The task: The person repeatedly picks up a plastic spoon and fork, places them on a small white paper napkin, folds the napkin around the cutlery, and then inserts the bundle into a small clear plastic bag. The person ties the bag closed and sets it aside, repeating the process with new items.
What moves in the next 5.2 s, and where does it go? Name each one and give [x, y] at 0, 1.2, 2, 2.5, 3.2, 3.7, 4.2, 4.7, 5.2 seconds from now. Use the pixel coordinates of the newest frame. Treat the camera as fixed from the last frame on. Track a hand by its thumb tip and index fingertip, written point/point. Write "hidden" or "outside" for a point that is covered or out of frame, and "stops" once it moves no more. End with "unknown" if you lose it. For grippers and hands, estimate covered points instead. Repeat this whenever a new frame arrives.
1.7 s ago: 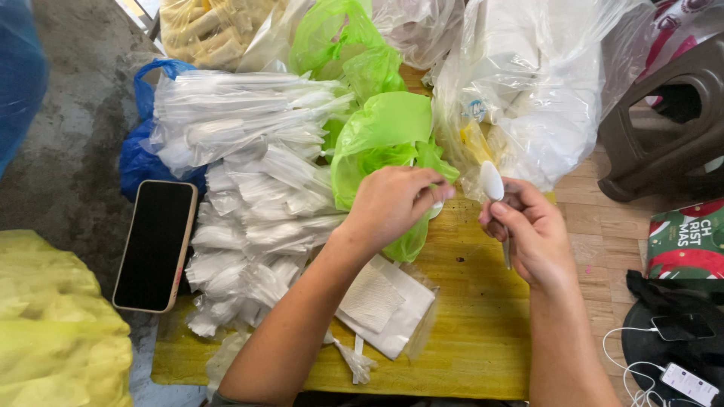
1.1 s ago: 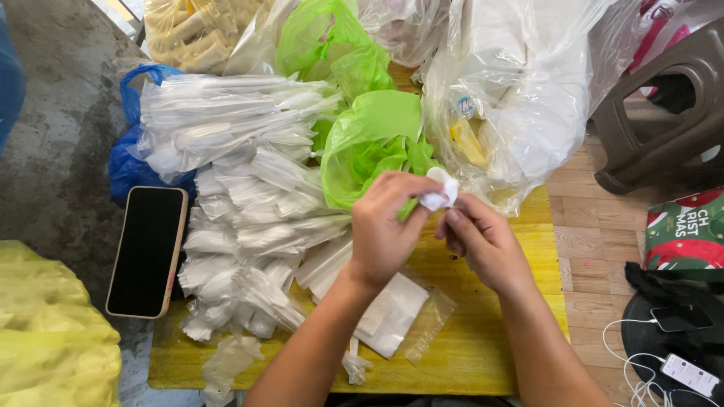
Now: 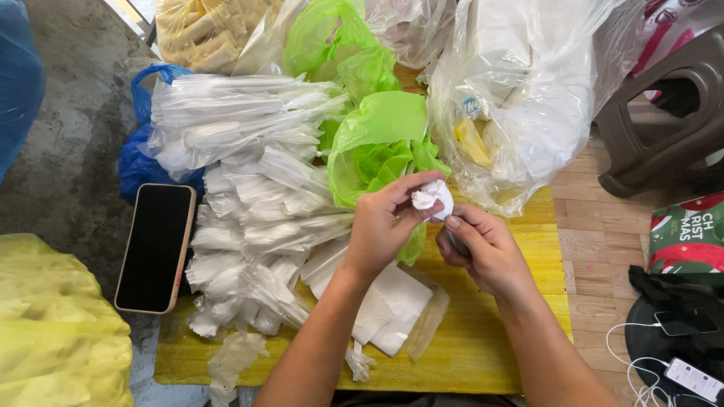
white plastic spoon: [447, 215] [455, 228] [455, 212] [461, 210] [461, 211] [462, 207] [479, 210] [458, 228] [419, 229]
crumpled white tissue: [428, 198] [432, 185] [439, 162] stops
white plastic fork: hidden hidden hidden hidden hidden [351, 25] [432, 166] [429, 240] [418, 244]
left hand: [433, 199]/[435, 179] [440, 187]/[438, 177] [436, 143]/[453, 104] [393, 121]/[392, 127] [360, 93]/[362, 91] [344, 36]/[345, 27] [417, 220]/[438, 196] [397, 229]/[392, 196] [408, 217]/[390, 213]
right hand: [454, 222]/[434, 219] [442, 228]/[453, 238] [470, 201]/[446, 219] [458, 209]/[435, 218] [456, 210]/[436, 218] [457, 205]/[437, 214] [476, 213]/[442, 216] [439, 244]/[430, 248] [425, 233]/[401, 249]

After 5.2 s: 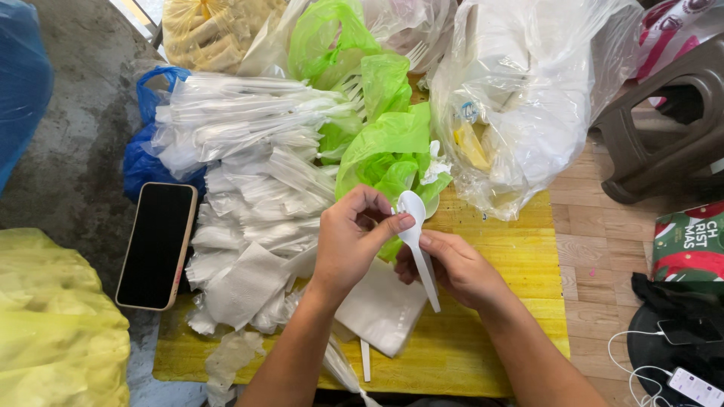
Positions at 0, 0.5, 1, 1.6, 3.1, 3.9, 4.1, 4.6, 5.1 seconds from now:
white plastic spoon: [417, 232] [413, 236] [408, 236] [412, 232] [515, 205] [504, 205] [477, 211] [471, 207] [456, 209]
white plastic fork: [416, 246] [411, 246] [407, 240] [411, 233] [521, 203] [510, 199] [482, 209] [475, 204] [458, 208]
white paper napkin: hidden hidden hidden hidden hidden [477, 158] [452, 170] [430, 217] [420, 240]
left hand: [406, 219]/[389, 215] [404, 212]/[388, 210] [389, 222]/[400, 194] [401, 221]/[403, 189] [491, 89]/[495, 93] [461, 203]/[455, 200] [448, 226]/[438, 214] [423, 240]/[427, 225] [417, 265]/[417, 224]
right hand: [424, 236]/[400, 251] [424, 238]/[391, 260] [417, 249]/[402, 244] [422, 241]/[408, 249] [520, 219]/[500, 214] [472, 218]/[496, 184] [446, 242]/[453, 208] [448, 226]/[444, 228] [440, 233]/[428, 224]

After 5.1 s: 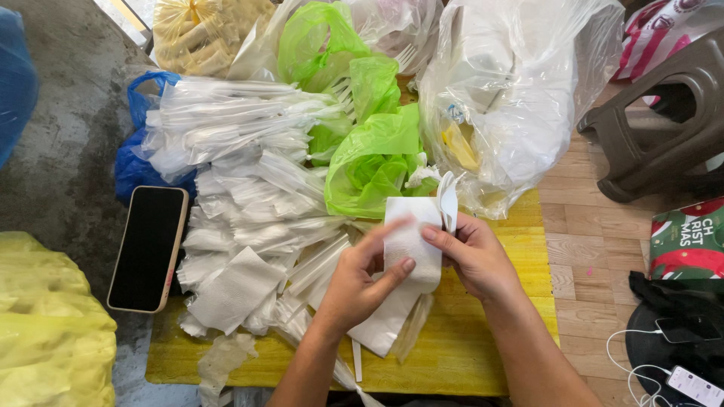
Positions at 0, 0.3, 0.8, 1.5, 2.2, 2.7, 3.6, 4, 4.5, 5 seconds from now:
white plastic spoon: [448, 209] [435, 238] [409, 242] [404, 245] [404, 248] hidden hidden hidden hidden hidden
white plastic fork: [450, 208] [432, 237] [403, 242] [396, 248] [400, 250] hidden hidden hidden hidden hidden
white paper napkin: [413, 240] [397, 234] [381, 237] [386, 228] [378, 228] [382, 249] [394, 261] [395, 253] [385, 236] [398, 222]
left hand: [409, 265]/[409, 224] [408, 276]/[407, 231] [385, 245]/[388, 226] [406, 261]/[400, 234] [379, 240]/[377, 218] [382, 264]/[380, 248] [389, 269]/[393, 247] [387, 253]/[383, 238] [363, 238]/[354, 216] [271, 263]/[253, 247]
right hand: [433, 233]/[421, 225] [446, 222]/[445, 244] [427, 234]/[423, 215] [409, 247]/[416, 240] [406, 261]/[403, 243] [404, 266]/[401, 249] [406, 266]/[393, 247] [402, 269]/[396, 242] [412, 252]/[408, 238] [421, 241]/[421, 232]

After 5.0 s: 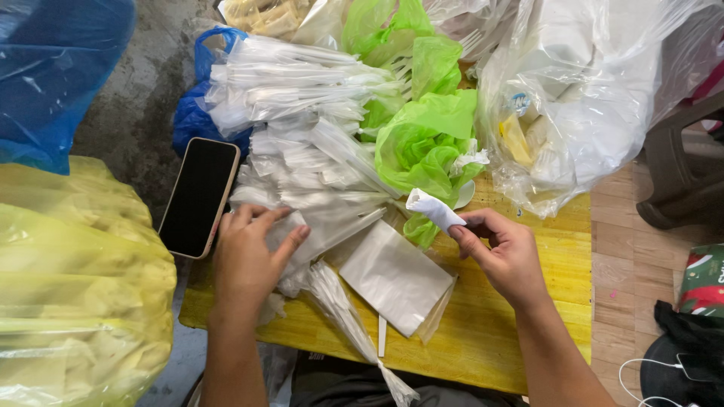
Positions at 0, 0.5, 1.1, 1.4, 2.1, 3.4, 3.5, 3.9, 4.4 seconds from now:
white paper napkin: [433, 210] [427, 216] [372, 313] [383, 268] [393, 242] [411, 238] [419, 244] [419, 207] [439, 205]
small clear plastic bag: hidden hidden hidden [368, 244] [372, 220] [398, 208] [403, 203] [403, 204] [414, 188]
left hand: [304, 231]/[288, 213] [316, 235]/[318, 219] [368, 276]/[354, 241] [355, 262]/[352, 246] [373, 260]/[374, 229] [399, 252]/[408, 216] [405, 257]/[418, 220] [430, 274]/[450, 241] [463, 305]/[485, 285]
right hand: [455, 232]/[455, 223] [449, 238]/[448, 229] [400, 313]/[398, 302] [410, 278]/[404, 260] [413, 262]/[417, 247] [423, 253]/[424, 246] [425, 244]/[418, 251] [447, 245]/[433, 226] [456, 235]/[444, 222]

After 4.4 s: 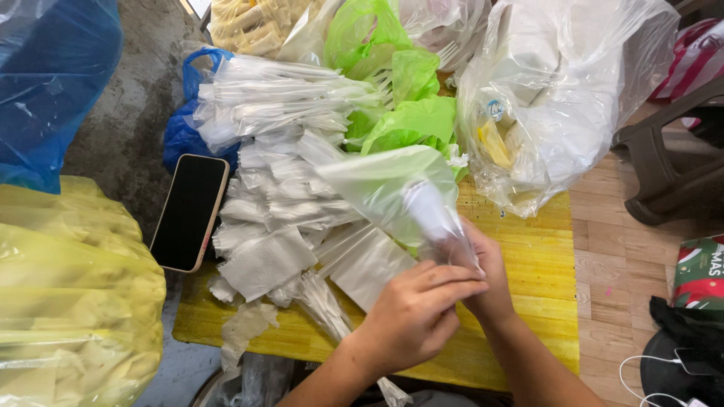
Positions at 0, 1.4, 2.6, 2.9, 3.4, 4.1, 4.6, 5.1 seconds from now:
white paper napkin: [428, 210] [412, 214] [395, 240] [388, 252] [349, 236] [295, 283] hidden hidden
small clear plastic bag: [402, 194] [418, 224] [405, 263] [403, 265] [370, 242] [335, 280] [444, 280] [439, 261]
left hand: [453, 307]/[472, 285] [424, 233]/[419, 218] [401, 209]/[407, 207] [354, 175]/[353, 219] [291, 172]/[300, 215] [407, 264]/[393, 278] [438, 297]/[422, 240] [422, 283]/[420, 271]
right hand: [445, 238]/[433, 227] [436, 247]/[430, 233] [408, 287]/[411, 302] [408, 288]/[410, 299] [400, 266]/[410, 273] [414, 300]/[427, 296] [454, 251]/[445, 251] [458, 228]/[478, 248]

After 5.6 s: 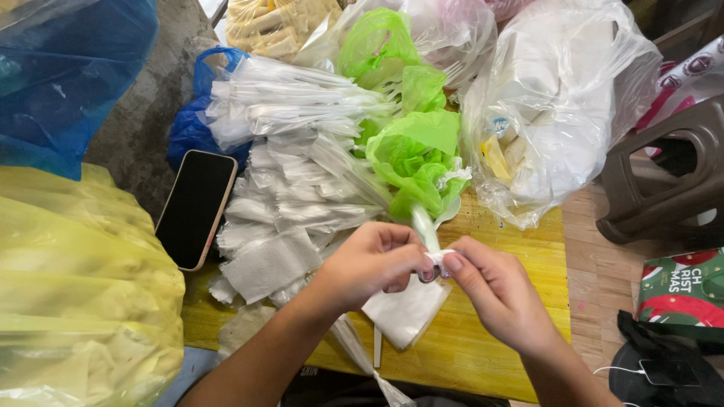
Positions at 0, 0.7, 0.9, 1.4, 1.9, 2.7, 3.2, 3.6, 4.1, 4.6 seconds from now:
white paper napkin: hidden [469, 204] [497, 248] [412, 352] [402, 350] [234, 67] [270, 48] stops
small clear plastic bag: [428, 237] [452, 226] [457, 275] [414, 335] [408, 339] [255, 72] [293, 58] stops
white plastic spoon: [441, 220] [441, 220] [441, 220] [441, 220] [441, 220] [441, 220] [441, 220] [438, 217] [466, 214] [479, 204]
left hand: [427, 262]/[426, 269] [431, 278]/[419, 270] [436, 306]/[429, 291] [421, 284]/[417, 276] [426, 302]/[434, 294] [355, 75]/[349, 71] [423, 197]/[418, 196] [427, 216]/[428, 215] [419, 159]/[424, 154] [419, 154]/[416, 151]
right hand: [451, 260]/[442, 273] [438, 295]/[446, 282] [451, 308]/[465, 294] [441, 308]/[456, 289] [447, 311]/[472, 293] [459, 248]/[472, 232] [455, 238]/[459, 231] [431, 254]/[432, 226] [456, 239]/[458, 227] [466, 231]/[476, 213]

